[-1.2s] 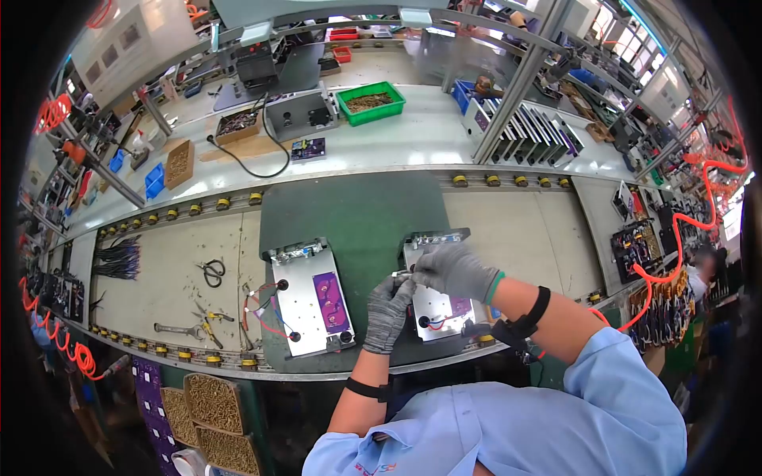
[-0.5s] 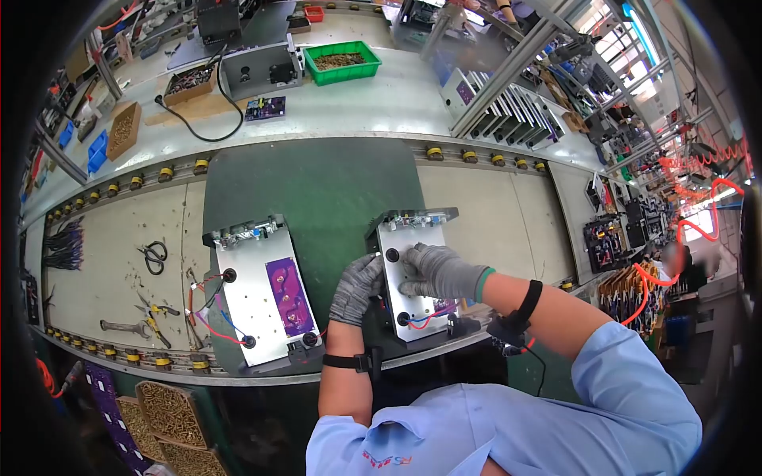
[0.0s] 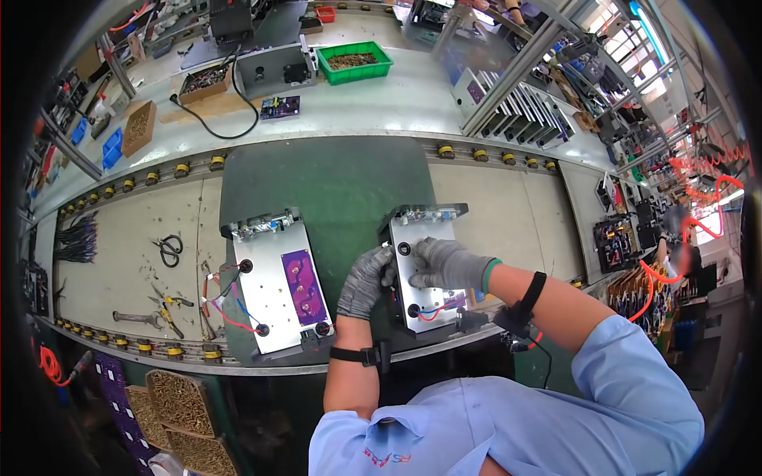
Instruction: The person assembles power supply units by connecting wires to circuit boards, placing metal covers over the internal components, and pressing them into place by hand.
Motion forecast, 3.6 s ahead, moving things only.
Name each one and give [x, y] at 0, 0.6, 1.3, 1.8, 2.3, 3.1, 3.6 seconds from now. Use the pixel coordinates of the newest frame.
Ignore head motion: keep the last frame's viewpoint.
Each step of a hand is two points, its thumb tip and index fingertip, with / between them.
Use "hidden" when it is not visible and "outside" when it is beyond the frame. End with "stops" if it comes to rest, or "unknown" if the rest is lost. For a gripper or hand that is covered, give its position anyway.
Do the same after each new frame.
thin wire with white connector: [386, 245] hidden hidden [406, 249] [407, 248] [410, 259] [411, 261]
right hand: [416, 283]/[425, 262] [415, 285]/[422, 259] [413, 285]/[423, 259] [413, 286]/[421, 260] [413, 283]/[418, 253] [415, 285]/[422, 279] [412, 293]/[417, 288]

